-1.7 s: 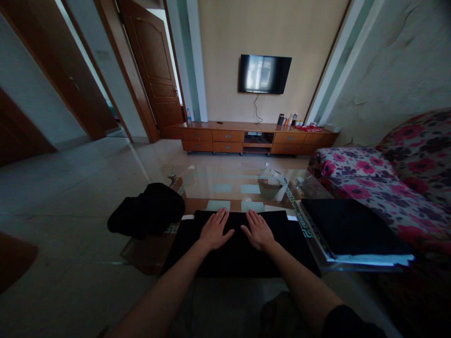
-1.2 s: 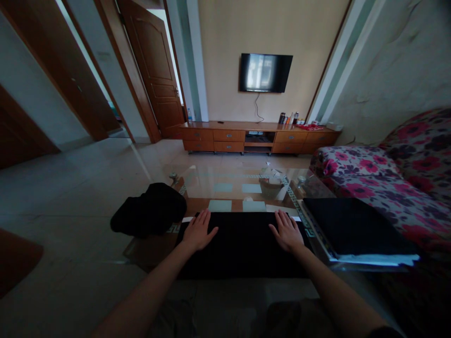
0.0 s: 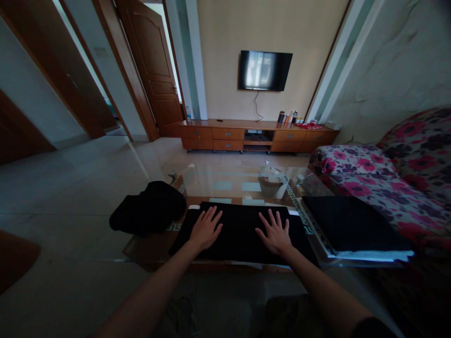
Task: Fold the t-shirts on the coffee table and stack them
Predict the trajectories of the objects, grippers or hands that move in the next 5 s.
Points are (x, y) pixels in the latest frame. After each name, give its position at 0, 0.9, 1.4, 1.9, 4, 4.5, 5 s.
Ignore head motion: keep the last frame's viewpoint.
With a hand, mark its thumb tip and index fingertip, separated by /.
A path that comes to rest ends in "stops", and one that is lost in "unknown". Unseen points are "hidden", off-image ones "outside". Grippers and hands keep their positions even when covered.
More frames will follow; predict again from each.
plain black t-shirt: (240, 233) (241, 232) (242, 233) (240, 233) (247, 239) (249, 237) (251, 237)
left hand: (222, 225)/(223, 213) (218, 227)/(220, 214) (204, 218)/(196, 208) unknown
right hand: (258, 229)/(262, 214) (265, 226)/(269, 214) (277, 222)/(280, 211) (277, 222)/(280, 212) (268, 228)/(268, 224) (271, 231)/(270, 225) (271, 228)/(274, 227)

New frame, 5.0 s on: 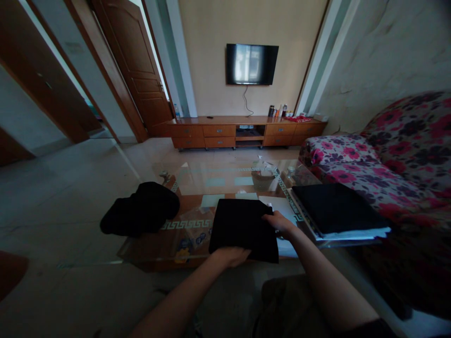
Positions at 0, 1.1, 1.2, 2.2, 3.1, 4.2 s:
left hand: (249, 256)/(254, 250) (269, 272)/(277, 247) (268, 273)/(276, 247) (269, 283)/(272, 266) (246, 264)/(256, 238) (229, 217)/(225, 208)
right hand: (262, 218)/(265, 217) (260, 215)/(259, 214) (260, 215)/(258, 214) (265, 228)/(269, 225) (264, 207)/(268, 201) (254, 211)/(257, 205)

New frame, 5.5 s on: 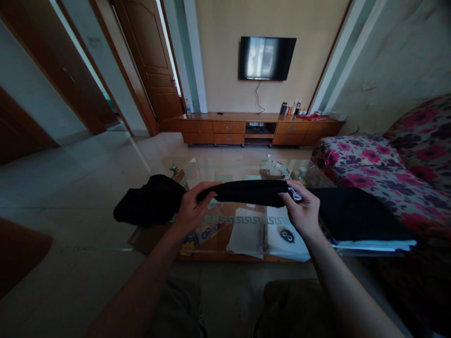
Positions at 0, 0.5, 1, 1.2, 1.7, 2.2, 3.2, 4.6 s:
plain black t-shirt: (249, 192) (248, 218) (246, 226) (243, 229) (241, 231) (239, 230) (239, 228) (265, 207)
left hand: (215, 193)/(218, 188) (223, 239)/(221, 238) (249, 242)/(250, 220) (247, 239)/(246, 221) (234, 220)/(230, 203) (232, 220)/(228, 203) (251, 255)/(267, 245) (250, 324)/(244, 314)
right hand: (281, 194)/(281, 184) (278, 237)/(271, 236) (248, 230)/(250, 216) (248, 231)/(249, 217) (248, 219)/(255, 206) (245, 229)/(252, 213) (263, 226)/(265, 230) (284, 187)/(289, 186)

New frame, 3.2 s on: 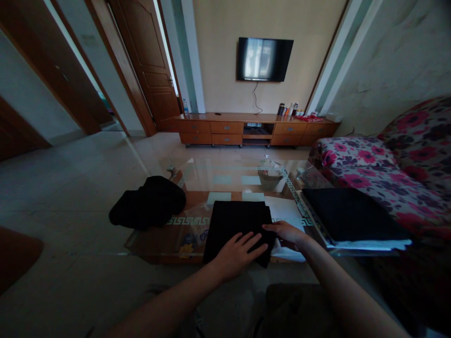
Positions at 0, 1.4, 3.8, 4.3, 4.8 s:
plain black t-shirt: (239, 231) (265, 210) (359, 213) stops
black t-shirt with pink and white logo: (149, 204) (149, 204) (149, 204) (147, 202) (214, 206)
left hand: (251, 258)/(267, 247) (250, 328)/(244, 318) (216, 213)/(218, 210) (163, 210)/(155, 206) (188, 180)/(196, 178)
right hand: (263, 228)/(265, 232) (284, 188)/(288, 188) (339, 192)/(344, 184) (271, 216)/(266, 212) (253, 227)/(256, 203)

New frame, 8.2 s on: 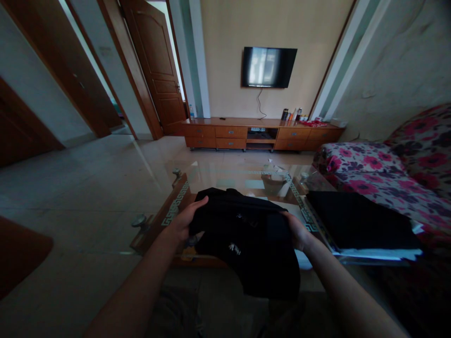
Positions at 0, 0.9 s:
left hand: (209, 201)/(216, 206) (212, 247)/(207, 237)
right hand: (278, 215)/(271, 218) (272, 233)/(273, 220)

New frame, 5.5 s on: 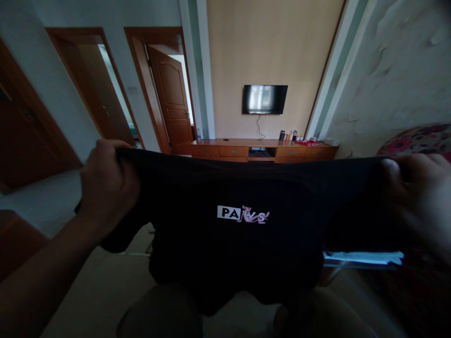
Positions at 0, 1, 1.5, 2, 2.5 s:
left hand: (126, 159)/(133, 144) (213, 184)/(211, 185) (224, 194)/(225, 194) (224, 197)/(222, 193) (222, 222)/(220, 212)
right hand: (383, 168)/(381, 164) (276, 186)/(281, 189) (259, 196)/(260, 196) (259, 196)/(262, 194) (260, 223)/(263, 214)

